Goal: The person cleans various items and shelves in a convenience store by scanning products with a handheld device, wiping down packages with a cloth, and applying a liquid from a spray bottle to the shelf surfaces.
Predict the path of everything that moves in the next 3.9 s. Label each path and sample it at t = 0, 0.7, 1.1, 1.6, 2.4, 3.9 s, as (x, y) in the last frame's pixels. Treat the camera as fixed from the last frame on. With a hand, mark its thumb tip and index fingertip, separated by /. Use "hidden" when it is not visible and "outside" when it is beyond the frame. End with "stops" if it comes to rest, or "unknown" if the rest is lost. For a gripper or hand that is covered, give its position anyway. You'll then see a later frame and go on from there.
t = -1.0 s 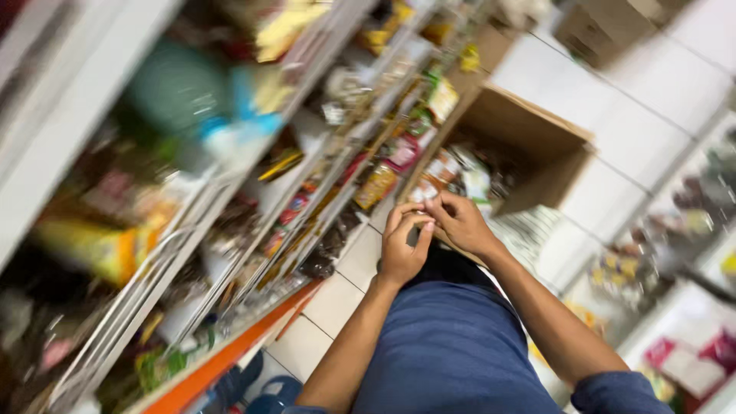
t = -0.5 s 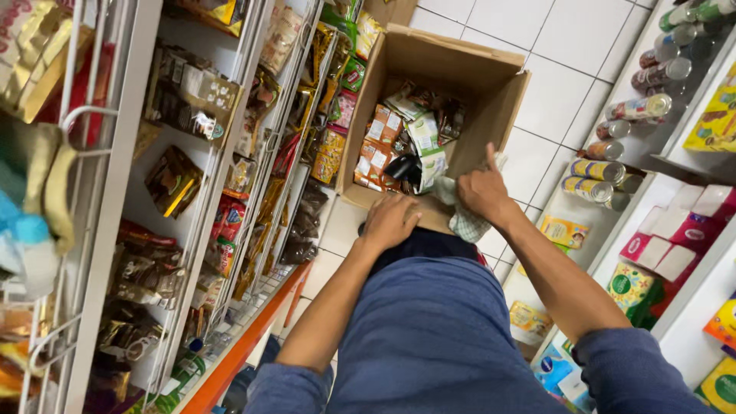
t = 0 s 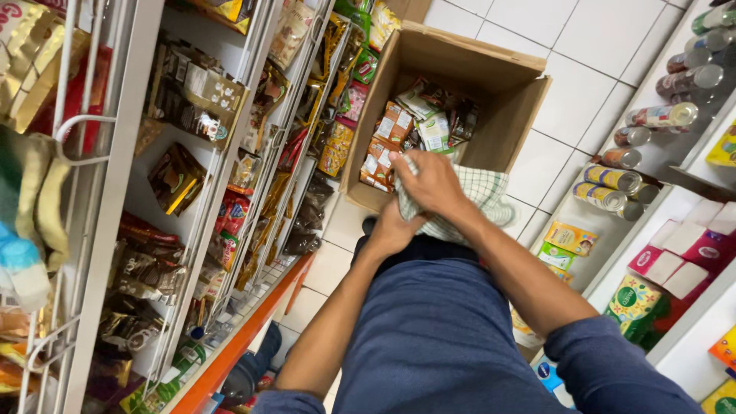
green and white checked cloth: (462, 201) (371, 200) (384, 203) (434, 153) (449, 129) (391, 117)
left hand: (427, 216)/(423, 198) (363, 209)/(369, 186) (364, 200)/(350, 186) (401, 218)/(390, 202) (401, 189)/(392, 178) (355, 196)/(356, 200)
right hand: (394, 157)/(408, 171) (408, 206)/(398, 162) (421, 214)/(419, 200) (453, 133)/(466, 118) (414, 169)/(417, 141) (397, 160)/(390, 135)

